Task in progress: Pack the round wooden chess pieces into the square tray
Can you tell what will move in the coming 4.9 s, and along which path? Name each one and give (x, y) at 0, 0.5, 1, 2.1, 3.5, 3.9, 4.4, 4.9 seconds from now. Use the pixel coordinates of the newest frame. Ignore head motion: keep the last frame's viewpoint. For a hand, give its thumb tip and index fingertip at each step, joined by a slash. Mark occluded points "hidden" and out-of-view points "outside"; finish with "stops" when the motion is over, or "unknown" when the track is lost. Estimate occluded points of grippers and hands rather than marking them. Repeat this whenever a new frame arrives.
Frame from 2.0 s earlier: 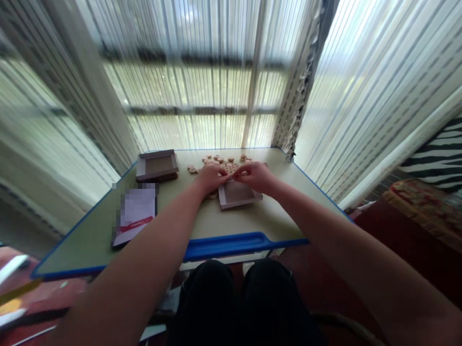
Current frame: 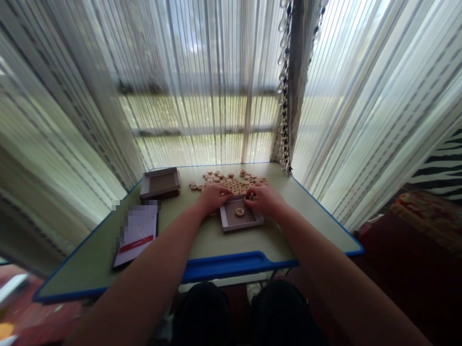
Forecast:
round wooden chess piece: (240, 211) (240, 211) (240, 211) (239, 211) (248, 196) (247, 196) (248, 197) (249, 200)
right hand: (247, 201)/(247, 198) (247, 200)/(245, 197) (246, 200)/(247, 198) (242, 216)/(238, 209) (247, 199)/(247, 195) (247, 199)/(245, 194) (250, 196)/(245, 191) (259, 186)/(255, 185)

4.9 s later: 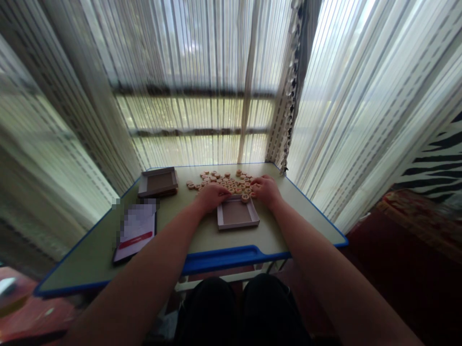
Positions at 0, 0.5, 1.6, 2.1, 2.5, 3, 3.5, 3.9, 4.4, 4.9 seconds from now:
left hand: (231, 196)/(232, 194) (210, 183)/(217, 179) (217, 184)/(223, 184) (220, 185)/(224, 187) (220, 186)/(224, 188) (220, 186)/(223, 189) (220, 188)/(223, 190) (220, 188)/(224, 191) (221, 189)/(223, 192) (230, 198)/(229, 197)
right hand: (255, 185)/(251, 185) (255, 185)/(253, 182) (246, 186)/(240, 185) (244, 182)/(242, 182) (244, 182)/(243, 180) (242, 182)/(243, 181) (245, 182)/(243, 178) stops

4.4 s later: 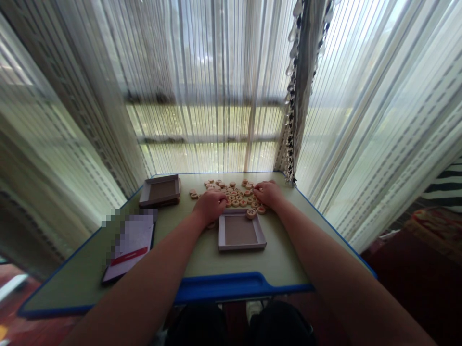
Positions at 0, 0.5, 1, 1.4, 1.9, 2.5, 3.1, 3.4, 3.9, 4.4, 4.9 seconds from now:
round wooden chess piece: (251, 213) (251, 213) (251, 213) (251, 213) (248, 210) (244, 207) (246, 210) (246, 211) (243, 210) stops
round wooden chess piece: hidden hidden (254, 188) (254, 185) (234, 221) (239, 222) stops
left hand: (224, 200)/(227, 203) (234, 212)/(233, 210) (230, 211)/(228, 211) (228, 209)/(226, 209) (227, 208)/(224, 208) (226, 207)/(225, 209) (228, 209)/(226, 211) (228, 210)/(226, 212) (231, 202)/(231, 200) (237, 214)/(240, 215) (234, 213)/(237, 216)
right hand: (254, 190)/(254, 190) (253, 191)/(252, 189) (250, 193)/(253, 190) (252, 187)/(253, 183) (237, 225)/(232, 220) (246, 214)/(240, 208) (246, 212)/(242, 209) (246, 214)/(243, 209) (250, 205)/(247, 196) (247, 206)/(247, 203) (245, 209)/(242, 204)

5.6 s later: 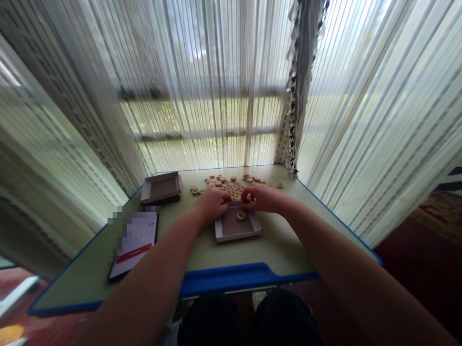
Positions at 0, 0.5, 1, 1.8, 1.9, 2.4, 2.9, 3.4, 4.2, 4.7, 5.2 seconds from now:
right hand: (247, 206)/(243, 202) (247, 207)/(244, 204) (247, 207)/(243, 202) (245, 218)/(240, 210) (246, 217)/(240, 212) (246, 217)/(244, 211) (245, 219)/(244, 211) (246, 218)/(245, 212) (245, 214)/(242, 211) (250, 215)/(244, 212) (249, 213)/(246, 211)

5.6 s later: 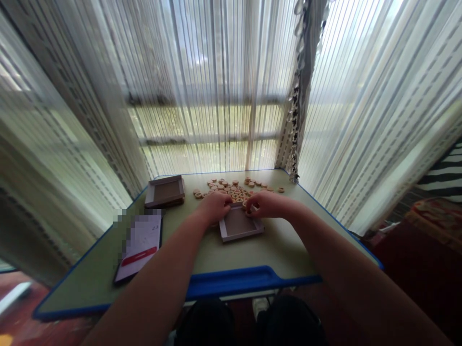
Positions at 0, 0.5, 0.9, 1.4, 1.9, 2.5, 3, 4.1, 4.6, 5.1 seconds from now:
right hand: (253, 215)/(248, 213) (253, 215)/(248, 213) (252, 214)/(249, 211) (253, 214)/(250, 212) (251, 213)/(250, 210) (260, 189)/(259, 188) (254, 198)/(255, 198) (264, 194)/(262, 192) (271, 192)/(271, 189) (274, 189)/(274, 185)

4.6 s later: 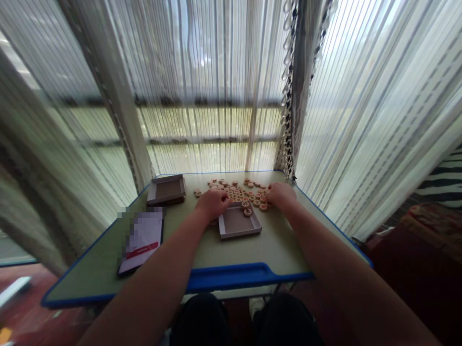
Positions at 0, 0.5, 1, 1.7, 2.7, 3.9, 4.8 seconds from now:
left hand: (229, 199)/(228, 200) (228, 199)/(228, 200) (229, 199)/(228, 201) (229, 201)/(229, 201) (229, 195)/(226, 201) (198, 175)/(211, 189) (218, 184)/(216, 189)
right hand: (270, 193)/(270, 189) (273, 190)/(273, 186) (270, 192)/(272, 192) (263, 203)/(267, 203) (267, 196)/(272, 195) (249, 197)/(243, 194) (254, 192)/(245, 190)

